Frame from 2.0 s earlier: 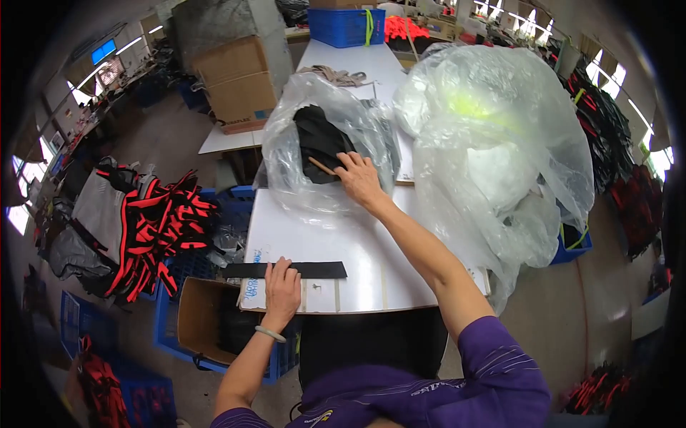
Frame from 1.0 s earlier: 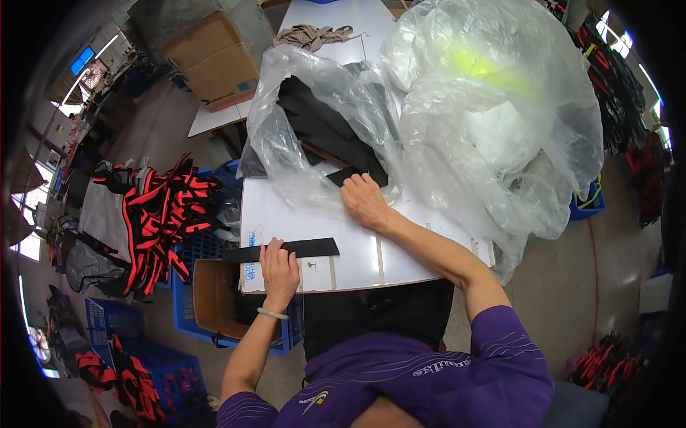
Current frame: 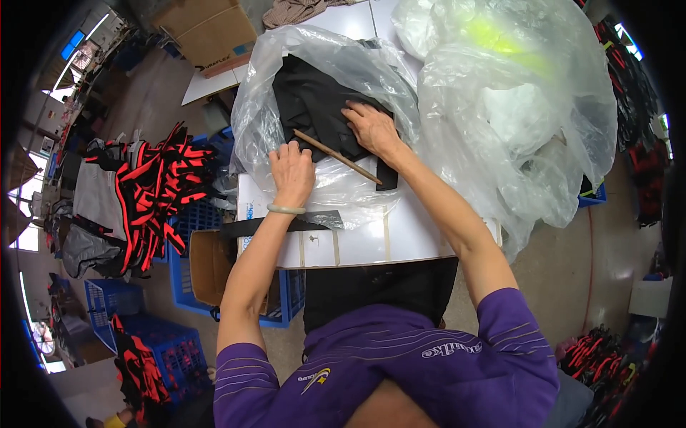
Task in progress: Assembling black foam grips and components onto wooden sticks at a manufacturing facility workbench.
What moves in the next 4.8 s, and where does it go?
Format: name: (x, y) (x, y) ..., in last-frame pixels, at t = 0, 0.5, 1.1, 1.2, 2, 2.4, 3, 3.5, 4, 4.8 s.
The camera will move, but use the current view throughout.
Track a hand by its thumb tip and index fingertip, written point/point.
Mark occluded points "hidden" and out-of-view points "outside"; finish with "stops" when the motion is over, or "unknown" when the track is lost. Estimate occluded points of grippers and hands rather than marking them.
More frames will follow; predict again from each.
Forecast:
short black sleeve: hidden (297, 161) (328, 187) (328, 193) (335, 187) (328, 181) (369, 165) (380, 171) (392, 176) (380, 174)
left hand: (311, 163)/(308, 158) (272, 163)/(270, 172) (299, 188)/(296, 197) (300, 190)/(297, 198) (350, 213)/(340, 198) (341, 205)/(338, 200) (358, 202)/(359, 197) (385, 218)/(389, 212) (369, 206)/(372, 201) (373, 186)/(377, 182)
right hand: (352, 124)/(346, 111) (342, 131)/(340, 122) (358, 163)/(357, 165) (360, 169)/(360, 170) (356, 197)/(357, 193) (351, 201)/(347, 194) (375, 193)/(375, 184) (396, 204)/(402, 195) (394, 200)/(396, 190) (386, 187)/(384, 187)

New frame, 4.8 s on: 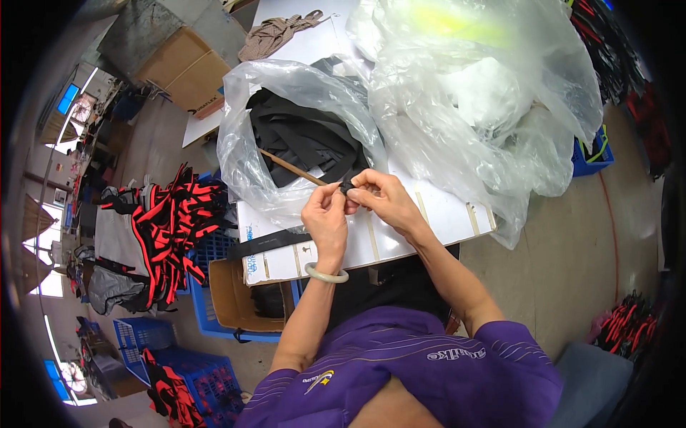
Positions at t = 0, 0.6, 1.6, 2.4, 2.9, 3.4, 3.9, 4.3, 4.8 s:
short black sleeve: (349, 178) (364, 167) (367, 159) (390, 158) (364, 162) (344, 160) (352, 163) (360, 169) (368, 157)
left hand: (345, 190)/(349, 185) (356, 174)/(359, 172) (356, 172)/(361, 168) (376, 172)/(382, 174) (359, 169)/(363, 179) (331, 161)/(338, 173) (337, 158)/(342, 167) (351, 162)/(349, 164) (360, 173)/(359, 161)
right hand: (357, 188)/(357, 189) (379, 176)/(386, 162) (380, 167)/(388, 152) (400, 174)/(395, 153) (385, 171)/(395, 147) (353, 162)/(353, 139) (365, 166)/(362, 141) (371, 160)/(364, 146) (381, 158)/(379, 149)

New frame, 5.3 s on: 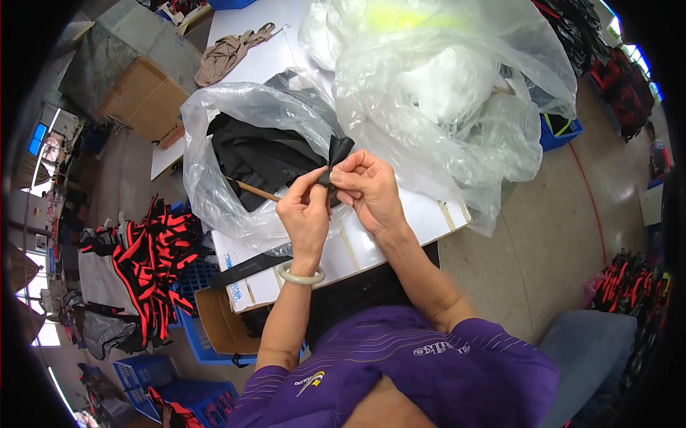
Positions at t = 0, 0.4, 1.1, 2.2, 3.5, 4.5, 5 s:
wooden stick: (268, 196) (268, 196) (268, 196) (268, 196) (268, 196) (268, 196) (289, 200)
short black sleeve: (336, 160) (326, 167) (318, 191) (310, 212) (283, 219) (248, 222) (211, 223)
left hand: (320, 184)/(325, 171) (306, 184)/(313, 167) (288, 175)/(306, 159) (273, 173)/(284, 201) (274, 190)/(280, 212) (241, 202)/(249, 221) (191, 206)/(208, 218)
right hand: (338, 176)/(343, 164) (346, 154)/(347, 150) (322, 206)/(321, 219) (313, 222)/(311, 234) (306, 231)/(288, 221) (284, 242)/(282, 235) (363, 228)/(357, 222)

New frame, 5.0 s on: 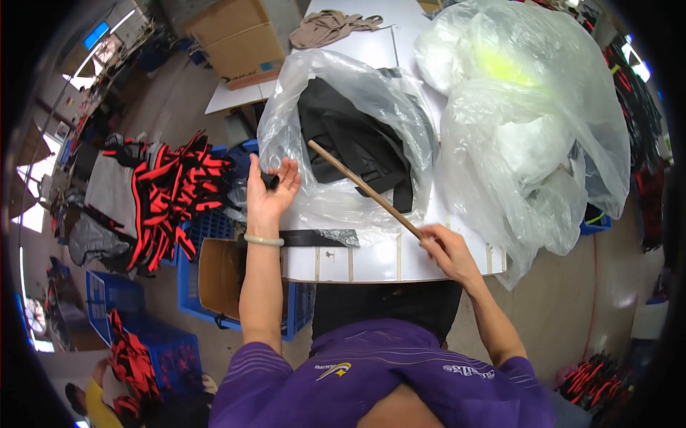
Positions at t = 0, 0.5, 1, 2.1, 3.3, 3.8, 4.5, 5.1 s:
wooden stick: (368, 189) (361, 215) (335, 160) (358, 195) (359, 175) (382, 189) stops
short black sleeve: (269, 180) (304, 169) (357, 180) (320, 152) (310, 177) (382, 224) (352, 207) (357, 166)
left hand: (255, 155)/(269, 173) (338, 162)/(340, 191) (373, 166)/(374, 202) (297, 143)/(342, 151) (310, 177)/(306, 183) (371, 216)/(394, 233) (358, 196)/(376, 202) (355, 151)/(370, 153)
right hand: (420, 242)/(417, 234) (408, 259)/(402, 243) (406, 245)/(399, 225) (413, 265)/(397, 254) (399, 214)/(401, 200) (392, 196)/(389, 199) (398, 144)/(404, 144) (414, 117)/(421, 117)

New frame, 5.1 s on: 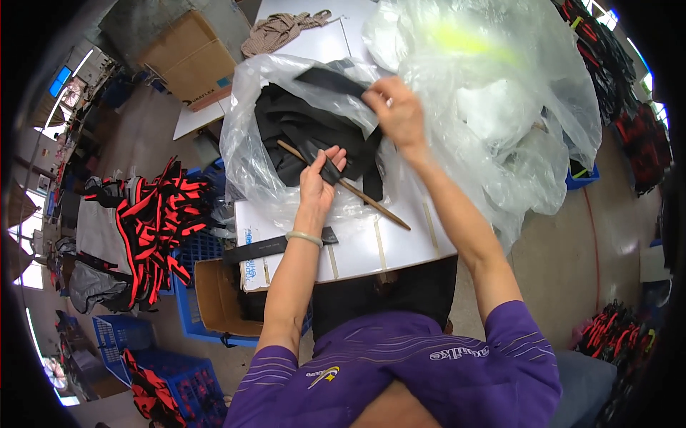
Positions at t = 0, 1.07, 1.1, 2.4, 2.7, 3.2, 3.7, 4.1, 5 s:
short black sleeve: (323, 164) (367, 237) (366, 237) (372, 207) (378, 209) (364, 200) (362, 196) (352, 186) (416, 262)
long black fabric strap: (334, 83) (397, 247) (397, 246) (408, 243) (394, 244) (382, 231) (383, 240) (382, 231) (423, 261)
left hand: (318, 149)/(334, 148) (372, 228)/(384, 231) (372, 228)/(384, 232) (393, 206)/(388, 204) (396, 206)/(392, 198) (382, 197)/(385, 191) (389, 199)/(398, 190) (391, 191)/(404, 182) (418, 299)/(432, 271)
right hand: (368, 104)/(376, 102) (390, 253)/(398, 240) (389, 253)/(397, 241) (398, 242)/(402, 235) (389, 255)/(387, 235) (379, 247)/(374, 225) (377, 253)/(376, 233) (403, 268)/(409, 240) (455, 269)/(450, 268)

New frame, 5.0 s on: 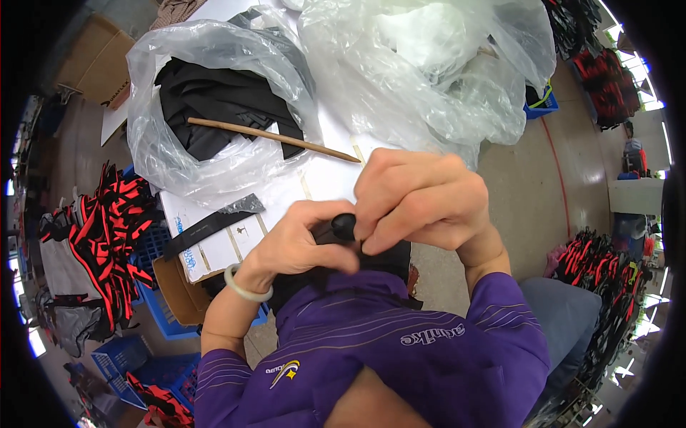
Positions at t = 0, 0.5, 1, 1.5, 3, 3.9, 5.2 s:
short black sleeve: (337, 229) (329, 212) (331, 212) (339, 190) (325, 141) (258, 145) (322, 134)
long black fabric strap: (345, 226) (374, 208) (358, 213) (343, 231) (326, 150) (261, 148) (327, 140)
left hand: (352, 271)/(365, 232) (356, 227)/(351, 188) (355, 227)/(355, 189) (359, 206)/(385, 211) (336, 162)/(346, 164) (259, 140)/(270, 127) (297, 87)/(313, 122)
right hand: (385, 234)/(376, 236) (367, 221)/(340, 196) (372, 229)/(354, 198) (314, 121)/(338, 139) (306, 105)/(312, 110) (307, 173)/(313, 165) (413, 55)/(426, 63)

